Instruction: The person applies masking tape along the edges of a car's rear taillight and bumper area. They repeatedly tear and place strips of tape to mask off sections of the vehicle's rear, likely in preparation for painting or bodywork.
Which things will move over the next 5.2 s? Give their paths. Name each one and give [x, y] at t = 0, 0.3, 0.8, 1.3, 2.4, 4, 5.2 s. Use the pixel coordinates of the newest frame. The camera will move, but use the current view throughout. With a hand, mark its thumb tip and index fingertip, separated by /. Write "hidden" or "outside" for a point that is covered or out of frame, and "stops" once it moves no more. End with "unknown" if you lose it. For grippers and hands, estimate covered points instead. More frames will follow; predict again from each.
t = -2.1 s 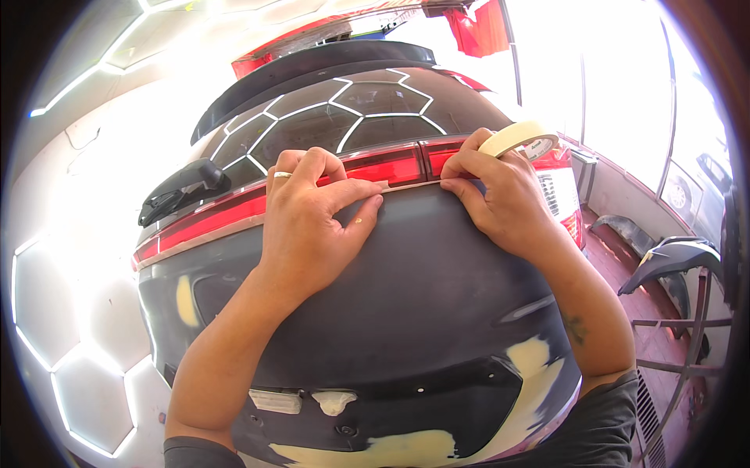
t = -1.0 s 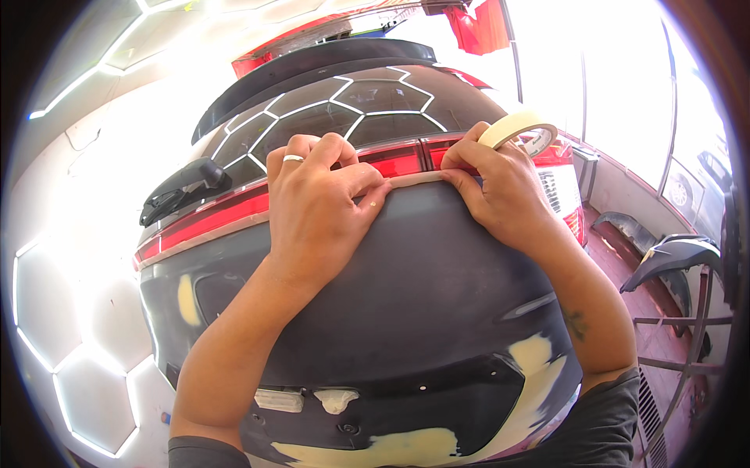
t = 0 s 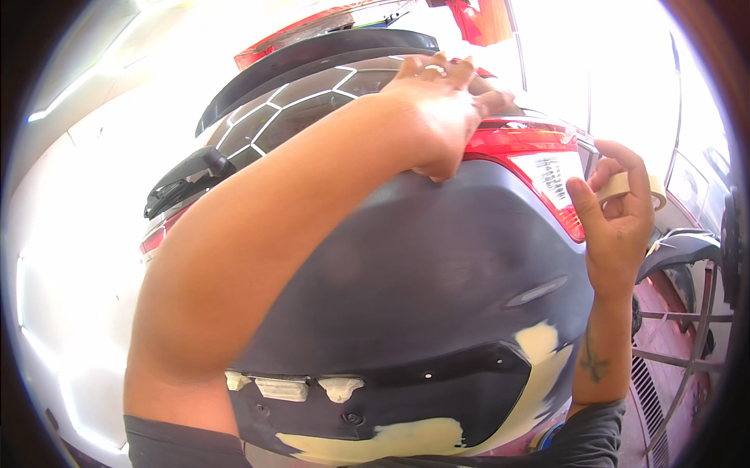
roll of cream masking tape: [633, 191] [651, 242] [643, 345] [638, 360] [638, 383] [598, 369] [599, 348]
left hand: [428, 152]/[498, 96] [352, 163]/[431, 96] [424, 142]/[501, 95] [448, 152]/[527, 112] [437, 162]/[463, 87] [276, 412]/[250, 403] outside
right hand: [567, 181]/[592, 143] [610, 232]/[634, 199] [645, 337]/[662, 317] [642, 350]/[657, 333] [637, 370]/[648, 358] [572, 336]/[587, 326] [581, 323]/[592, 307]

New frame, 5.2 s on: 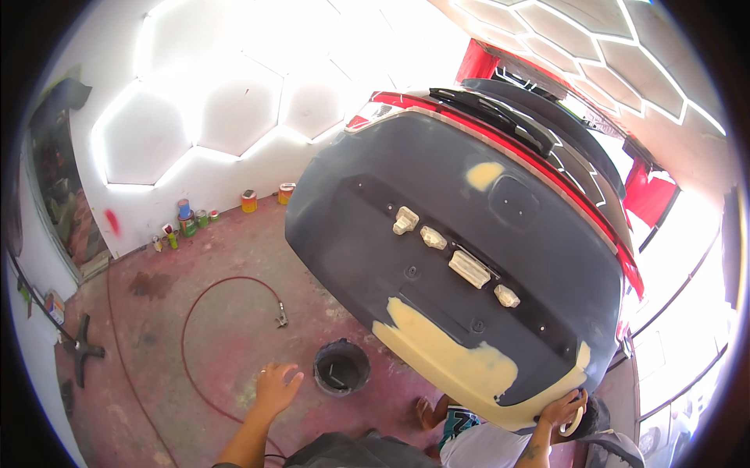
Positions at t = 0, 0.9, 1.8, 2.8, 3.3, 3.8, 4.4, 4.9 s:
roll of cream masking tape: [572, 418] [566, 415] [566, 416] [566, 417] [563, 420] [577, 426] [602, 400] [598, 372]
left hand: [300, 380]/[293, 370] [315, 392]/[312, 378] [339, 431]/[342, 413] [344, 437]/[348, 420] [460, 422]/[468, 412] [510, 420]/[526, 409] [508, 396]/[522, 396] [584, 366]/[594, 353]
right hand: [577, 391]/[585, 391] [568, 387]/[577, 386] [567, 386]/[578, 386] [567, 384]/[578, 384] [563, 388]/[574, 389] [560, 400]/[577, 399] [582, 385]/[600, 375] [576, 388]/[619, 378]

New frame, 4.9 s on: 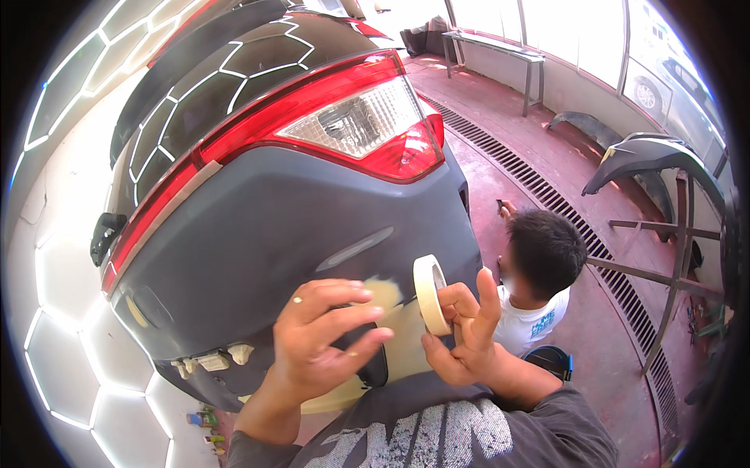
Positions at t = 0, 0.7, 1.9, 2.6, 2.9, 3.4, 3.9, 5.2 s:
roll of cream masking tape: [432, 295] [382, 321] [379, 318] [299, 200] [503, 22] [297, 55] [389, 34] [385, 88]
short strip of masking tape: hidden hidden hidden [277, 238] [198, 237] [222, 147] [280, 49] [277, 126]
left hand: [380, 332]/[367, 310] [368, 356]/[335, 333] [354, 354]/[346, 346] [265, 246]/[256, 251] [192, 257]/[182, 262] [203, 166]/[200, 167] [212, 168]/[233, 117] [209, 133]/[204, 100]
right hand: [425, 338]/[487, 269] [370, 369]/[354, 354] [382, 366]/[356, 342] [293, 196]/[263, 156] [490, 9]/outside [235, 138]/[246, 121] [294, 51]/[306, 46] [297, 123]/[309, 114]

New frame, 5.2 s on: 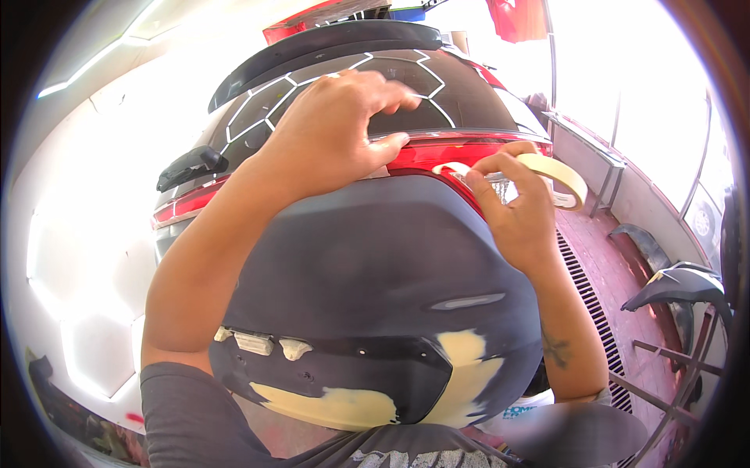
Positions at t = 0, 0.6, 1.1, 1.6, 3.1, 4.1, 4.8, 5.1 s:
roll of cream masking tape: [551, 183] [504, 179] [513, 194] [511, 185] [510, 178] [571, 284] [554, 350] [553, 351]
short strip of masking tape: [454, 167] [406, 176] [409, 182] [409, 184] [404, 179] [407, 170] stops
left hand: [398, 140]/[405, 108] [385, 190]/[382, 178] [375, 188]/[381, 180] [376, 191]/[379, 180] [380, 191]/[382, 179] [368, 174]/[376, 154] [402, 152]/[497, 136] [434, 154]/[527, 152]
right hand: [473, 175]/[482, 172] [429, 185]/[432, 177] [439, 199]/[439, 186] [438, 193]/[439, 183] [433, 185]/[440, 178] [502, 260]/[516, 262] [507, 322]/[524, 313] [506, 322]/[522, 315]

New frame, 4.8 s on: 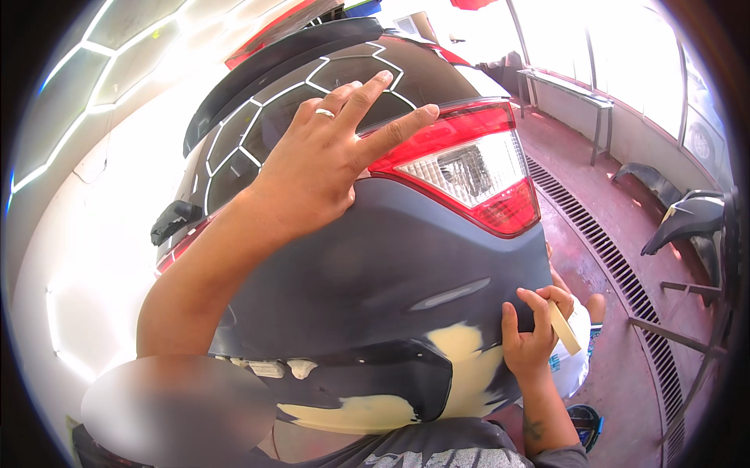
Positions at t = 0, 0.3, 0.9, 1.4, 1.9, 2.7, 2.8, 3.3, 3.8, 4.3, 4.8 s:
roll of cream masking tape: [562, 326] [562, 328] [565, 329] [565, 327] [569, 325] [530, 339] [487, 338] [447, 337] [444, 340] [431, 358] [428, 370]
left hand: [343, 158]/[431, 112] [376, 150]/[471, 119] [343, 165]/[411, 105] [357, 161]/[436, 106] [337, 153]/[350, 78] [356, 301]/[343, 281] [383, 336]/[369, 325] [435, 377]/[430, 339] [431, 377]/[415, 352] [400, 368]/[397, 362] [398, 379]/[388, 366]
right hand: [506, 305]/[522, 292] [505, 305]/[520, 294] [511, 304]/[525, 295] [511, 303]/[525, 294] [518, 301]/[529, 292] [497, 366]/[515, 341] [481, 362]/[518, 285] [452, 375]/[467, 286] [441, 384]/[424, 311] [422, 401]/[393, 335] [418, 396]/[403, 355]

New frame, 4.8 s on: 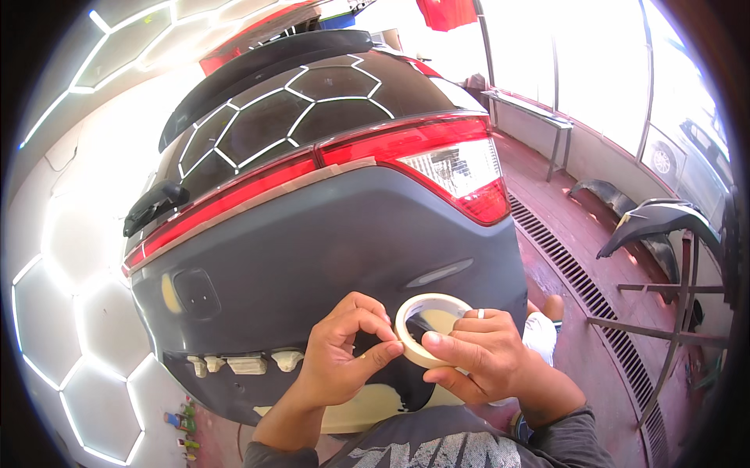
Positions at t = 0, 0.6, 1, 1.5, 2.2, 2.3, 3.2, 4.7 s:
roll of cream masking tape: [434, 330] [558, 197] [480, 148] [475, 160] [465, 174] [465, 174] [463, 165] [493, 142]
short strip of masking tape: hidden [342, 238] [388, 187] [382, 173] [378, 179] [377, 178] [375, 175] [382, 167]
left hand: [403, 346]/[393, 335] [344, 263]/[336, 260] [369, 188]/[363, 185] [362, 181]/[368, 168] [358, 186]/[360, 178] [357, 186]/[360, 178] [355, 179]/[359, 169] [338, 153]/[317, 85]
right hand: [425, 359]/[420, 307] [525, 204]/[531, 191] [411, 193]/[412, 177] [398, 179]/[402, 173] [396, 191]/[397, 183] [395, 189]/[397, 182] [390, 180]/[397, 177] [407, 158]/[426, 133]

